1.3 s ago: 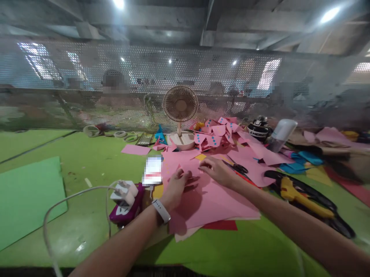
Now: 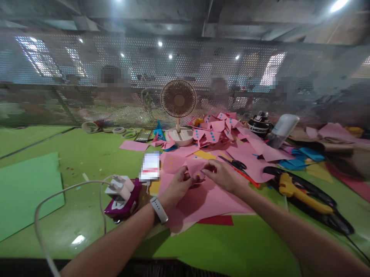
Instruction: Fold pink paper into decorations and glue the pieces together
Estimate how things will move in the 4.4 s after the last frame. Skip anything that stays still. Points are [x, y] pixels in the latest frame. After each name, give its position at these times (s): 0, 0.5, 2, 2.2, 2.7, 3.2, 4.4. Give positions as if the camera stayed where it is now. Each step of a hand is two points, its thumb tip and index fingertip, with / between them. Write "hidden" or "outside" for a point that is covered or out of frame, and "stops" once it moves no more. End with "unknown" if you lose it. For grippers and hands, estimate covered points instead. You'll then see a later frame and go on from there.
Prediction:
left hand: [201, 176]/[192, 175] [201, 175]/[194, 174] [200, 173]/[192, 170] [200, 174]/[192, 171] [199, 174]/[196, 170] [201, 174]/[198, 171] [201, 176]/[203, 172]

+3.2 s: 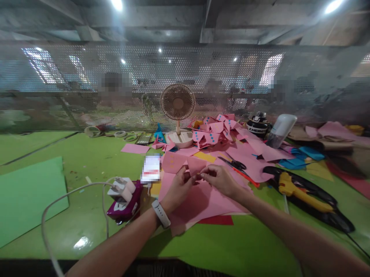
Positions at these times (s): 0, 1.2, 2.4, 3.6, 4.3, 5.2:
left hand: [200, 175]/[197, 171] [200, 176]/[202, 173] [203, 178]/[205, 174] [196, 172]/[196, 174] [200, 176]/[197, 175] [196, 171]/[196, 172]

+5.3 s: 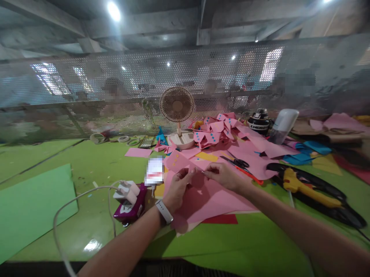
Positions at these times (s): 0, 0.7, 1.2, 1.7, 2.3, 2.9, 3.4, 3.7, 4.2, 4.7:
left hand: [196, 170]/[196, 171] [199, 173]/[202, 172] [198, 176]/[200, 169] [199, 174]/[202, 171] [201, 173]/[201, 181] [200, 172]/[200, 182] [199, 173]/[200, 180] [200, 174]/[199, 181] [201, 175]/[201, 180] [201, 176]/[202, 178]
right hand: [203, 172]/[206, 178] [207, 166]/[206, 167] [208, 165]/[206, 166] [207, 167]/[205, 169] [205, 170]/[204, 172] [205, 170]/[204, 171] [205, 176]/[203, 174] [206, 176]/[203, 176] [210, 173]/[205, 175] [207, 173]/[205, 175]

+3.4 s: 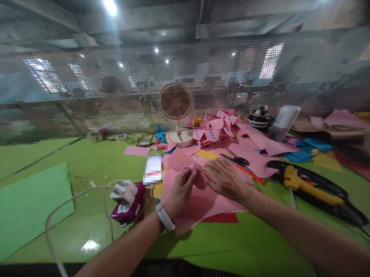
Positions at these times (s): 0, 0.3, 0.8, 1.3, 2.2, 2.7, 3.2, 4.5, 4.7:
left hand: [199, 172]/[199, 179] [199, 172]/[198, 180] [200, 173]/[200, 179] [200, 175]/[202, 177] [200, 173]/[201, 179] [200, 173]/[202, 178] [200, 173]/[203, 176] [198, 175]/[200, 166] [197, 175]/[199, 166]
right hand: [204, 175]/[202, 173] [206, 174]/[203, 175] [209, 172]/[205, 174] [207, 171]/[205, 173] [206, 167]/[206, 170] [205, 167]/[205, 169] [203, 169]/[204, 170] [206, 167]/[206, 171] [206, 168]/[207, 171]

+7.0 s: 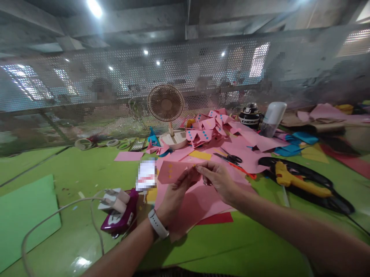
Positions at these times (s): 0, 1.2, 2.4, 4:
folded pink paper piece: [178, 172] [179, 168] [172, 166] [170, 170]
yellow hot glue gun: [295, 181] [295, 181] [293, 178] [206, 170]
left hand: [192, 176]/[194, 168] [189, 173]/[193, 172] [187, 172]/[187, 176] [185, 174]/[188, 177]
right hand: [198, 167]/[196, 172] [199, 166]/[202, 170] [301, 173]/[296, 166] [206, 180]/[207, 176]

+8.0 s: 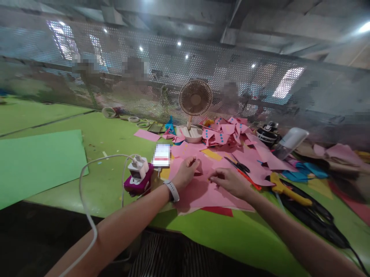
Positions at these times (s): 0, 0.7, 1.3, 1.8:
folded pink paper piece: [188, 154] [197, 154] stops
left hand: [203, 161]/[200, 166] [211, 168]/[205, 167] stops
right hand: [211, 178]/[210, 182] [213, 170]/[211, 172] stops

